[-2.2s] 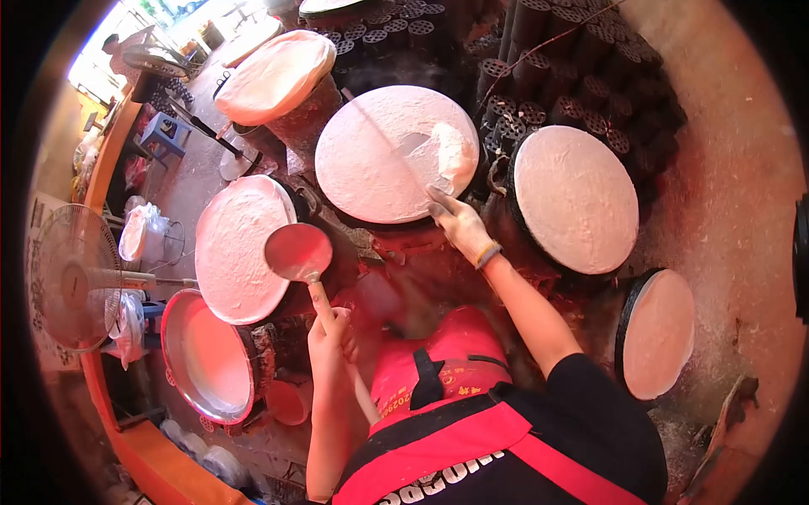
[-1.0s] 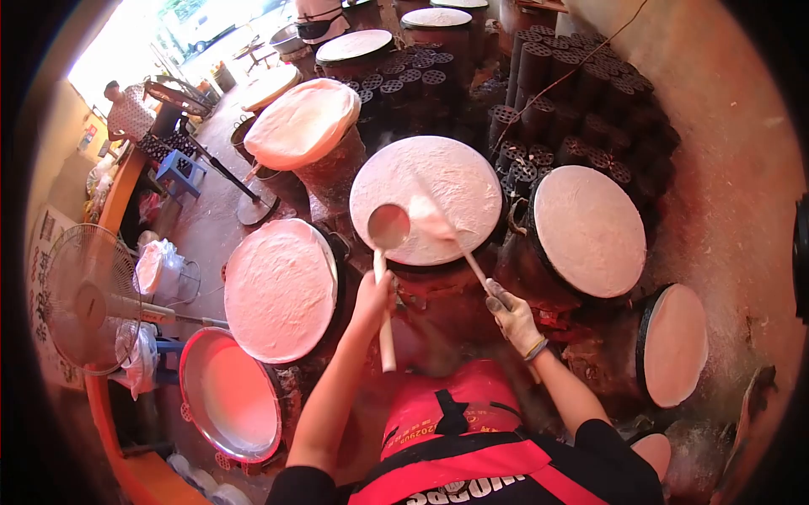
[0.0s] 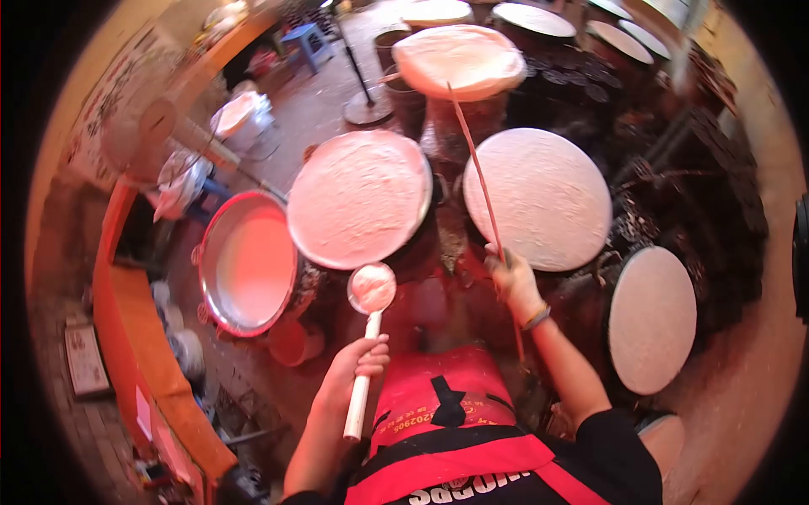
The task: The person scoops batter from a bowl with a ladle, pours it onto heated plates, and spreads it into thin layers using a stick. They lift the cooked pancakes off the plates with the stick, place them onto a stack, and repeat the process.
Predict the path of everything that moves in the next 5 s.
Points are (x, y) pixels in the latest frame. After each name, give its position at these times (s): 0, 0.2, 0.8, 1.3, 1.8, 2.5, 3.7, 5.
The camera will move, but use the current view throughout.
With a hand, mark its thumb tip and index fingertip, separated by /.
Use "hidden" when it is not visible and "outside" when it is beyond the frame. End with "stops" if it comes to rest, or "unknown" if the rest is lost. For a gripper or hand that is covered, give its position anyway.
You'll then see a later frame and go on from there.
ladle with wooden handle: (373, 326) (309, 352) (237, 278) (252, 228) (240, 253) (267, 291) (141, 252) (307, 130)
long flat wooden spreading stick: (488, 208) (432, 145) (377, 61) (383, 30) (394, 92) (242, 264) (192, 241) (402, 215)
thin round pancake: (359, 197) (359, 197) (349, 176) (441, 22) (460, 58) stops
left hand: (378, 339)/(384, 339) (316, 357)/(319, 356) (238, 286)/(244, 283) (250, 237)/(258, 232) (235, 263)/(241, 257) (267, 293)/(270, 296) (140, 250)/(143, 255) (314, 141)/(314, 139)
right hand: (489, 258)/(487, 254) (446, 183)/(444, 189) (390, 100)/(396, 102) (422, 8)/(426, 7) (443, 91)/(438, 77) (267, 282)/(257, 266) (233, 272)/(213, 251) (396, 253)/(410, 238)

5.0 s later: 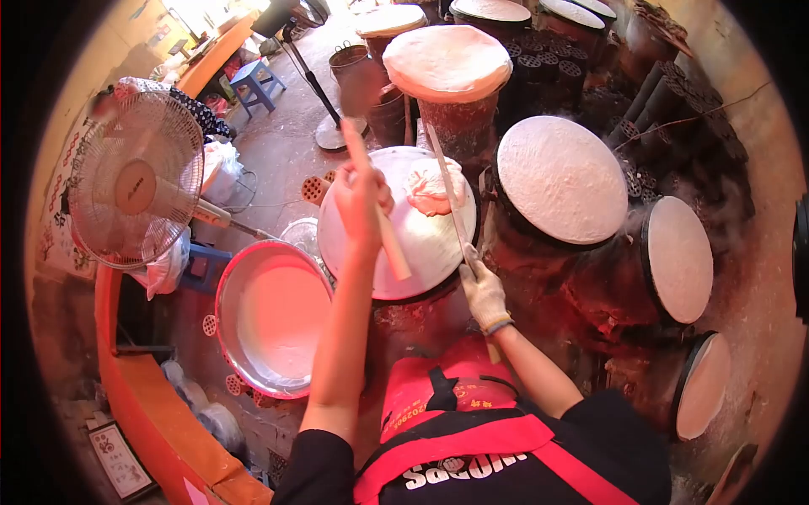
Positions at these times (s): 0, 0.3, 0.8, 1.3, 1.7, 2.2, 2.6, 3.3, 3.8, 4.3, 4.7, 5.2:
ladle with wooden handle: (358, 154) (271, 204) (291, 358) (304, 363) (328, 364) (342, 372) (367, 399) (327, 370) (293, 433) (300, 422) (325, 407) (358, 383)
long flat wooden spreading stick: (458, 227) (440, 256) (390, 239) (383, 239) (418, 231) (412, 215) (416, 206) (446, 296) (335, 277) (380, 306) (427, 301) (461, 247)
left hand: (374, 165)/(366, 163) (298, 227)/(295, 239) (311, 365)/(312, 367) (324, 370)/(327, 375) (348, 367)/(349, 365) (366, 368)/(362, 358) (390, 395)/(386, 388) (348, 380)/(349, 369) (314, 441)/(313, 431) (319, 430)/(319, 418) (345, 415)/(346, 403) (382, 390)/(387, 386)
right hand: (464, 267)/(470, 248) (443, 272)/(446, 258) (391, 249)/(395, 235) (388, 254)/(393, 242) (425, 239)/(425, 228) (428, 221)/(424, 216) (430, 211)/(423, 206) (508, 339)/(500, 326) (330, 289)/(335, 283) (382, 305)/(378, 309) (431, 303)/(426, 301) (472, 260)/(466, 256)

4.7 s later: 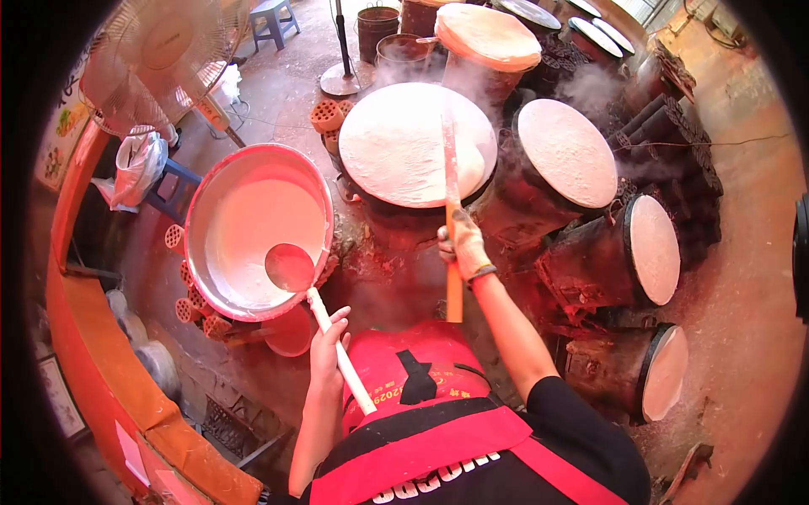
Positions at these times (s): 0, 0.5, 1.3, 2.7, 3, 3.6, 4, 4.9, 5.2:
ladle with wooden handle: (319, 311) (374, 274) (421, 240) (532, 281) (636, 352) (698, 340) (708, 347) (711, 406) (715, 395)
long flat wooden spreading stick: (453, 208) (489, 170) (486, 178) (581, 327) (619, 384) (685, 331) (715, 457) outside outside
thin round pancake: (665, 372) (665, 372) (665, 372) (665, 372) (665, 372) (663, 378) (687, 433) outside outside
left hand: (342, 322)/(344, 309) (401, 285)/(404, 284) (431, 255)/(432, 256) (520, 303)/(518, 305) (630, 351)/(630, 360) (695, 338)/(695, 346) (705, 345)/(705, 352) (714, 404)/(715, 399) (719, 392)/(715, 391)
right hand: (458, 209)/(449, 211) (498, 181)/(489, 181) (501, 200)/(493, 190) (557, 372)/(553, 368) (594, 406)/(586, 408) (675, 344)/(676, 349) (711, 454)/(710, 452) outside outside

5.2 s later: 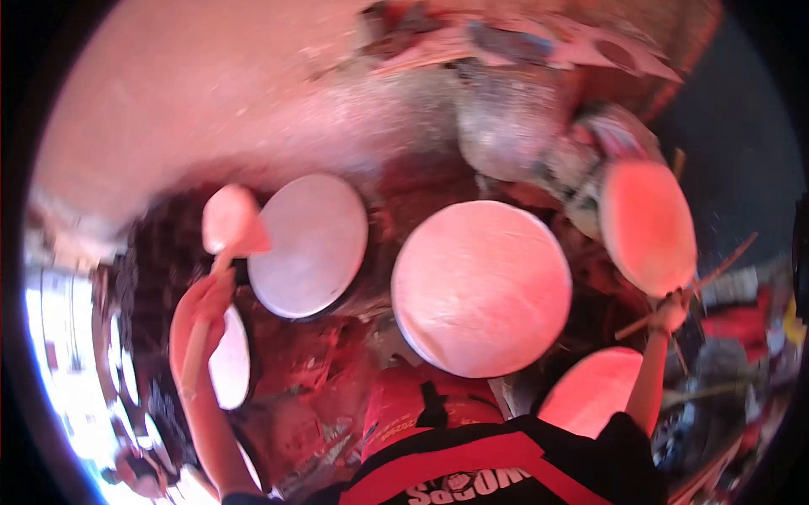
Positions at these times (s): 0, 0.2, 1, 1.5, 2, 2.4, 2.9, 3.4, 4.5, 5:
ladle with wooden handle: (221, 263) (249, 252) (236, 223) (216, 321) (225, 347) (247, 362) (253, 379) (258, 392) (227, 408) (227, 423)
long flat wooden spreading stick: (685, 293) (569, 263) (304, 266) (292, 269) (332, 256) (337, 258) (343, 235) (305, 234) (248, 313) (287, 334)
left hand: (207, 279)/(219, 271) (246, 256)/(255, 256) (231, 239)/(232, 237) (225, 328)/(226, 335) (239, 349)/(241, 349) (261, 365)/(262, 356) (266, 379)/(267, 370) (275, 394)/(273, 384) (242, 421)/(243, 409) (242, 435)/(244, 422)
right hand: (679, 288)/(676, 285) (567, 290)/(554, 299) (296, 275)/(311, 261) (287, 285)/(301, 274) (327, 275)/(338, 263) (344, 269)/(344, 261) (341, 243)/(339, 236) (321, 247)/(320, 244) (252, 332)/(259, 317) (285, 348)/(291, 337)

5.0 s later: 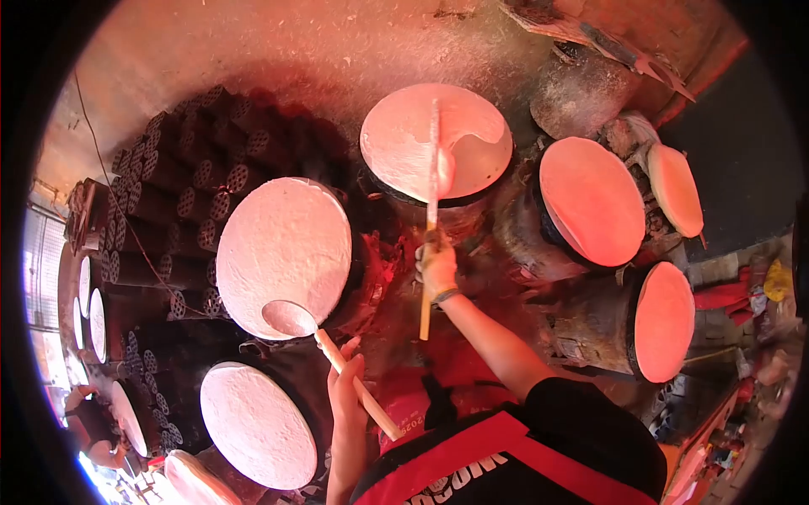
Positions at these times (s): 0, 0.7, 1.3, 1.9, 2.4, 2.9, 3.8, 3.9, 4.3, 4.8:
ladle with wooden handle: (326, 345) (382, 310) (455, 260) (464, 233) (459, 183) (441, 229) (631, 314) (649, 317) (678, 305) (664, 229)
long flat wooden spreading stick: (432, 215) (470, 200) (488, 168) (512, 179) (493, 198) (482, 227) (698, 284) (699, 286) (735, 276) (689, 198)
thin round pancake: (664, 321) (664, 321) (664, 321) (664, 321) (664, 321) (664, 321) (655, 322) (651, 321) (681, 315) (701, 187)
left hand: (362, 359)/(357, 341) (419, 328)/(411, 309) (485, 269)/(481, 263) (476, 245)/(474, 245) (465, 186)/(462, 189) (447, 238)/(447, 243) (626, 327)/(630, 326) (645, 328)/(648, 328) (679, 313)/(676, 315) (667, 238)/(664, 242)
right hand: (431, 231)/(429, 223) (472, 205)/(465, 215) (496, 178)/(485, 171) (517, 191)/(512, 181) (505, 221)/(499, 214) (505, 267)/(504, 250) (704, 313)/(705, 308) (702, 311)/(703, 307) (727, 304)/(727, 296) (713, 208)/(716, 197)

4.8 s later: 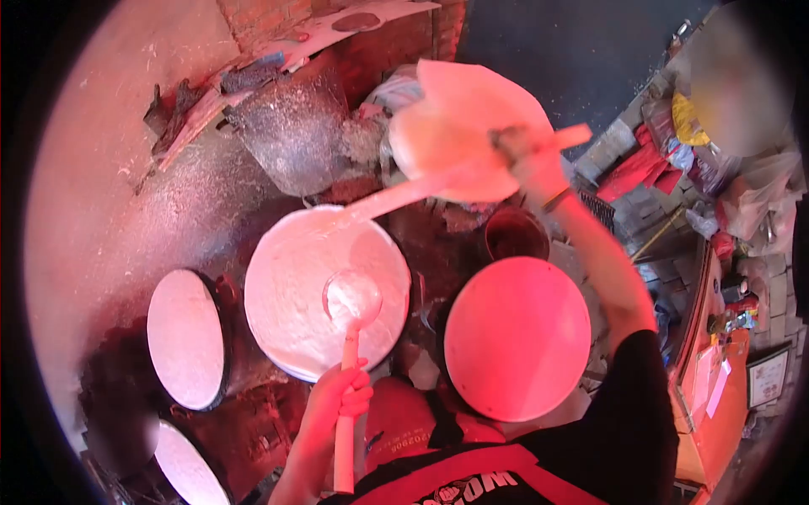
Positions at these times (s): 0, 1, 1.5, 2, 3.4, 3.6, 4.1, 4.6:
ladle with wooden handle: (350, 347) (555, 386) (564, 343) (600, 346) (425, 482) (444, 483) (464, 493) outside
long flat wooden spreading stick: (449, 177) (573, 367) (582, 386) (586, 369) (547, 386) (582, 358) (593, 356) (558, 347)
thin round pancake: (474, 129) (471, 147) stops
left hand: (355, 366)/(365, 359) (549, 405)/(546, 389) (567, 357)/(561, 348) (599, 366)/(589, 362) (436, 480)/(432, 484) (453, 479)/(453, 483) (472, 486)/(472, 491) outside/(505, 504)
right hand: (507, 152)/(501, 130) (612, 406)/(611, 390) (574, 421)/(581, 405) (574, 397)/(585, 378) (557, 406)/(550, 388) (585, 380)/(580, 366) (596, 368)/(584, 357) (574, 360)/(564, 348)

